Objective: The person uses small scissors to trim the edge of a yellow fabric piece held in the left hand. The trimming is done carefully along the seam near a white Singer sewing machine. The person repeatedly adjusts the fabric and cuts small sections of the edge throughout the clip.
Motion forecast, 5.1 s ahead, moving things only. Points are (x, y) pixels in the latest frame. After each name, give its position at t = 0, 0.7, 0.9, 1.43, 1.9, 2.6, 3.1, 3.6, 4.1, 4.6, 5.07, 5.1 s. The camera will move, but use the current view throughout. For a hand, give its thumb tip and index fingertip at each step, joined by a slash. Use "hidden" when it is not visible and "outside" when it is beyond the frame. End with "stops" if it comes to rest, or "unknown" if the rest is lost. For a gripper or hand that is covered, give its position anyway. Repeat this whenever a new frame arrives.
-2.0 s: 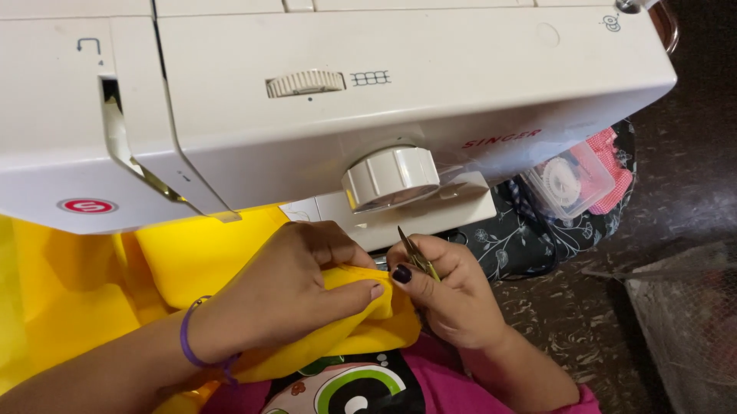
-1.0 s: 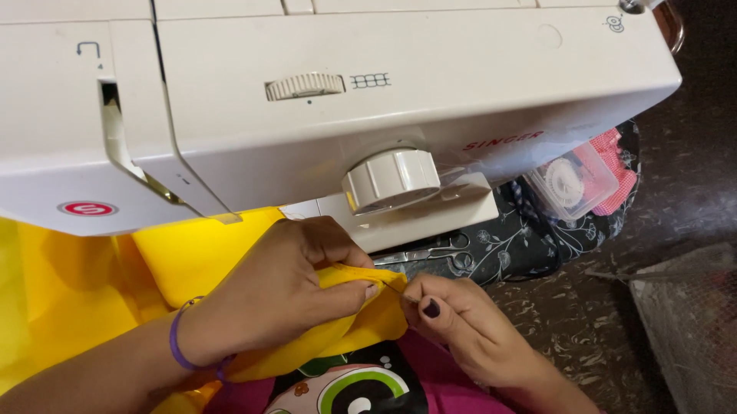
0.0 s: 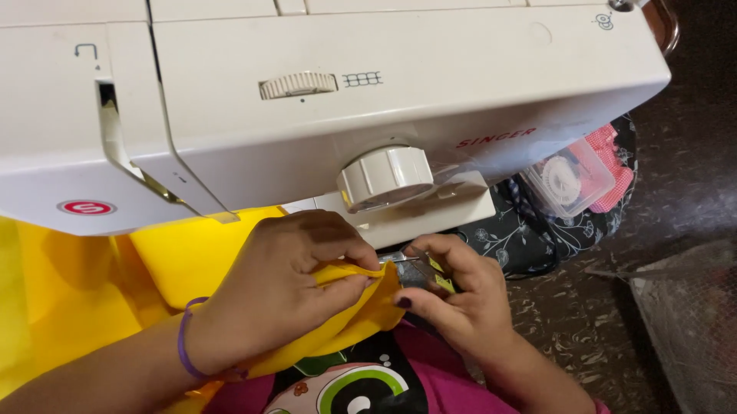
yellow fabric piece: (182, 276) (186, 275) (188, 272) (173, 275) (186, 288) (176, 312) (163, 324) (158, 321) (160, 315) stops
small thread snips with yellow-green handle: (435, 277) (431, 294) (426, 299) (411, 360) (413, 385) outside (412, 394) (383, 403) (397, 379) (380, 378) (400, 351) (403, 346)
left hand: (369, 275)/(373, 273) (374, 278)/(366, 280) (373, 288)/(365, 287) (387, 302)/(370, 282) (387, 308)/(383, 313) (365, 341)/(372, 342) (338, 374)/(340, 360) (335, 381)/(337, 364) (335, 349)/(332, 344) (339, 333)/(330, 346) (342, 327)/(334, 338) (342, 327)/(334, 336)
right hand: (394, 296)/(411, 254) (434, 303)/(404, 308) (414, 305)/(414, 323) (398, 322)/(397, 299) (398, 324)/(406, 326) (389, 352)/(396, 359) (376, 357)/(371, 338) (365, 355)/(362, 338) (373, 336)/(379, 337) (365, 333)/(357, 319) (374, 334)/(375, 333) (376, 335)/(379, 334)

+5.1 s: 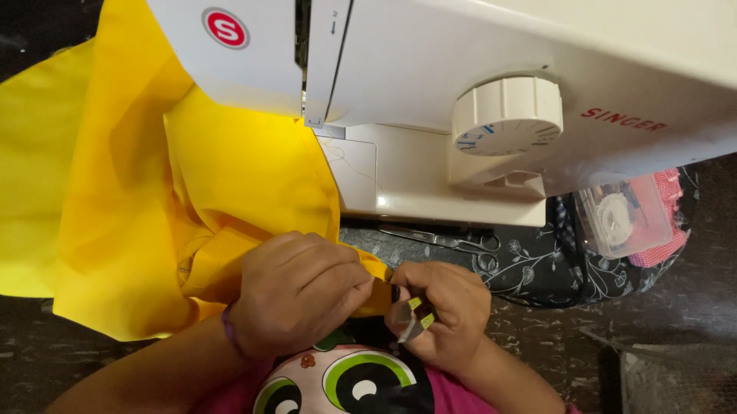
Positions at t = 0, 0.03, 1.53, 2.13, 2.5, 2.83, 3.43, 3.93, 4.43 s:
small thread snips with yellow-green handle: (417, 316) (421, 313) (432, 261) (396, 302) (396, 302) (395, 300) (397, 297) stops
left hand: (372, 271)/(360, 279) (372, 270)/(360, 278) (367, 279)/(373, 283) (369, 281)/(375, 284) (369, 280)/(376, 280) (369, 282)/(376, 281) (373, 282)/(382, 274) (380, 284)/(390, 282) (372, 280)/(387, 274)
right hand: (397, 291)/(395, 292) (398, 292)/(397, 296) (414, 268)/(401, 281) (386, 310)/(389, 340) (385, 307)/(390, 341) (385, 305)/(392, 337) (394, 304)/(394, 341) (396, 303)/(401, 339) (395, 302)/(397, 333)

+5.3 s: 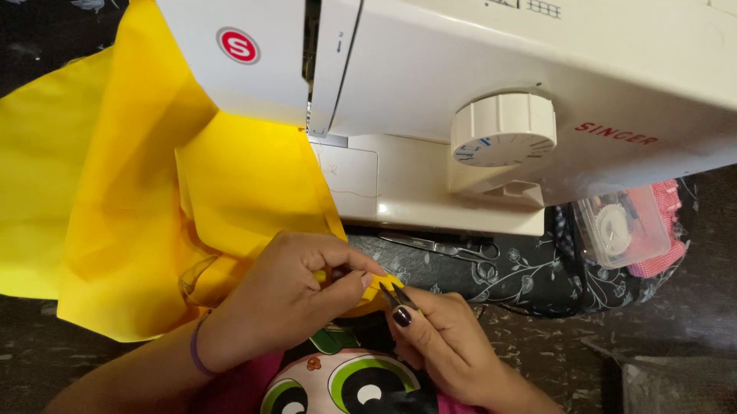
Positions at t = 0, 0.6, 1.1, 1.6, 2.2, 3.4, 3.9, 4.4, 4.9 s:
small thread snips with yellow-green handle: (400, 301) (405, 301) (411, 298) (403, 303) (427, 288) (428, 304) (438, 284) (432, 275) (422, 282)
left hand: (362, 276)/(385, 281) (362, 274)/(382, 280) (367, 277)/(385, 282) (369, 277)/(384, 283) (377, 282)/(386, 289) (373, 280)/(375, 278) (376, 284)/(368, 289) (376, 279)/(374, 281) (376, 289)/(370, 289)
right hand: (401, 309)/(408, 346) (404, 309)/(408, 345) (409, 304)/(411, 338) (403, 311)/(410, 349) (423, 297)/(413, 327) (410, 286)/(392, 285) (406, 274)/(397, 285) (411, 280)/(396, 280) (403, 278)/(394, 278)

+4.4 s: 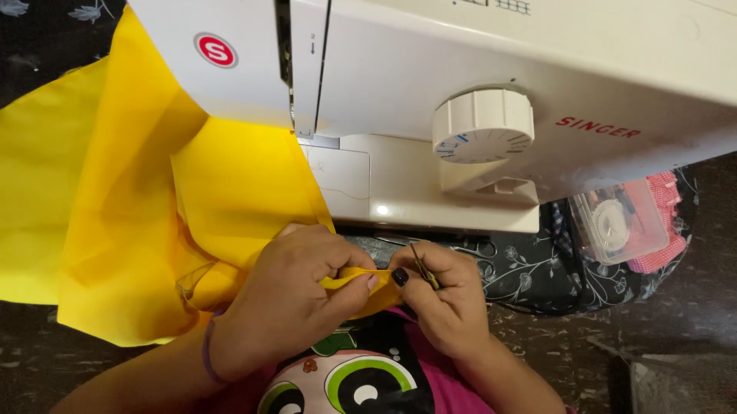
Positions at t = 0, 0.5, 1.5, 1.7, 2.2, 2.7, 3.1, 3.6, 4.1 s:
small thread snips with yellow-green handle: (427, 273) (417, 280) (407, 291) stops
left hand: (371, 278)/(369, 280) (372, 288)/(366, 288) (374, 271)/(374, 287) (376, 272)/(376, 288) (379, 274)/(377, 292) (379, 276)/(379, 292) (378, 275)/(380, 293) (381, 274)/(381, 289) (377, 271)/(389, 280)
right hand: (407, 278)/(391, 279) (398, 277)/(389, 277) (421, 292)/(414, 314) (420, 293)/(412, 311) (419, 295)/(412, 310) (416, 297)/(416, 315) stops

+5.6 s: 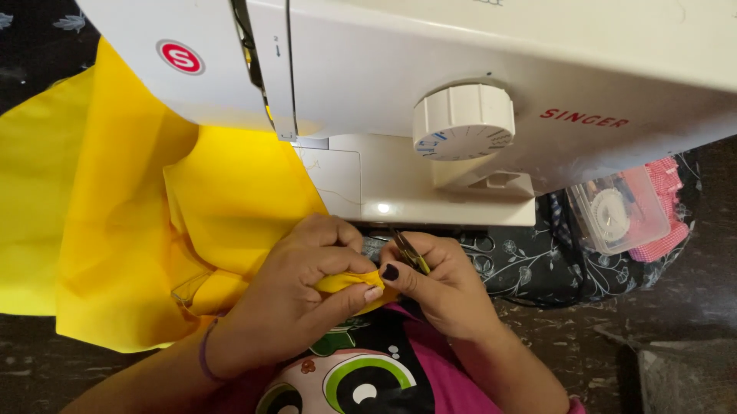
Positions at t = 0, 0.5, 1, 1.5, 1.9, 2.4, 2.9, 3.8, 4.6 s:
small thread snips with yellow-green handle: (412, 255) (419, 260) (406, 278) (397, 285) (398, 288) (400, 291) (402, 294) (412, 292) (421, 289)
left hand: (378, 286)/(379, 285) (370, 281)/(377, 281) (367, 272)/(360, 297) (372, 279)/(341, 314) (375, 283)/(347, 319) (378, 285)/(349, 322) (379, 286)/(357, 323) (374, 282)/(368, 305) (370, 282)/(383, 285)
right hand: (384, 268)/(387, 278) (431, 274)/(403, 252) (411, 300)/(416, 260) (405, 301)/(405, 270) (409, 303)/(408, 274) (414, 291)/(415, 282) (418, 298)/(412, 282) (419, 307)/(426, 278) (412, 301)/(393, 278)

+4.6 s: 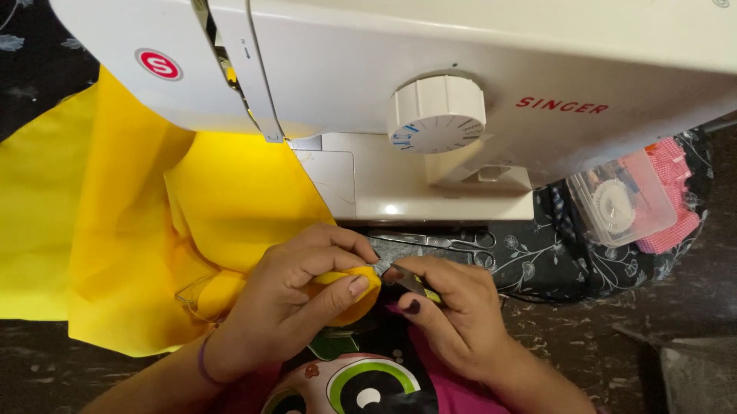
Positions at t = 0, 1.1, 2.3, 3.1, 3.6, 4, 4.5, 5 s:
small thread snips with yellow-green handle: (415, 285) (401, 290) (402, 291) (401, 288) (411, 278) (429, 268) (413, 278) (427, 253)
left hand: (362, 279)/(376, 282) (365, 278)/(381, 274) (367, 277)/(383, 279) (368, 278)/(385, 276) (375, 289)/(382, 289) (365, 289)/(361, 283) (380, 295)/(371, 284) (338, 272)/(347, 280)
right hand: (405, 297)/(388, 275) (410, 295)/(404, 315) (412, 297)/(407, 311) (410, 294)/(406, 310) (390, 286)/(390, 300) (399, 278)/(395, 286) (381, 286)/(378, 289) (397, 263)/(391, 265)

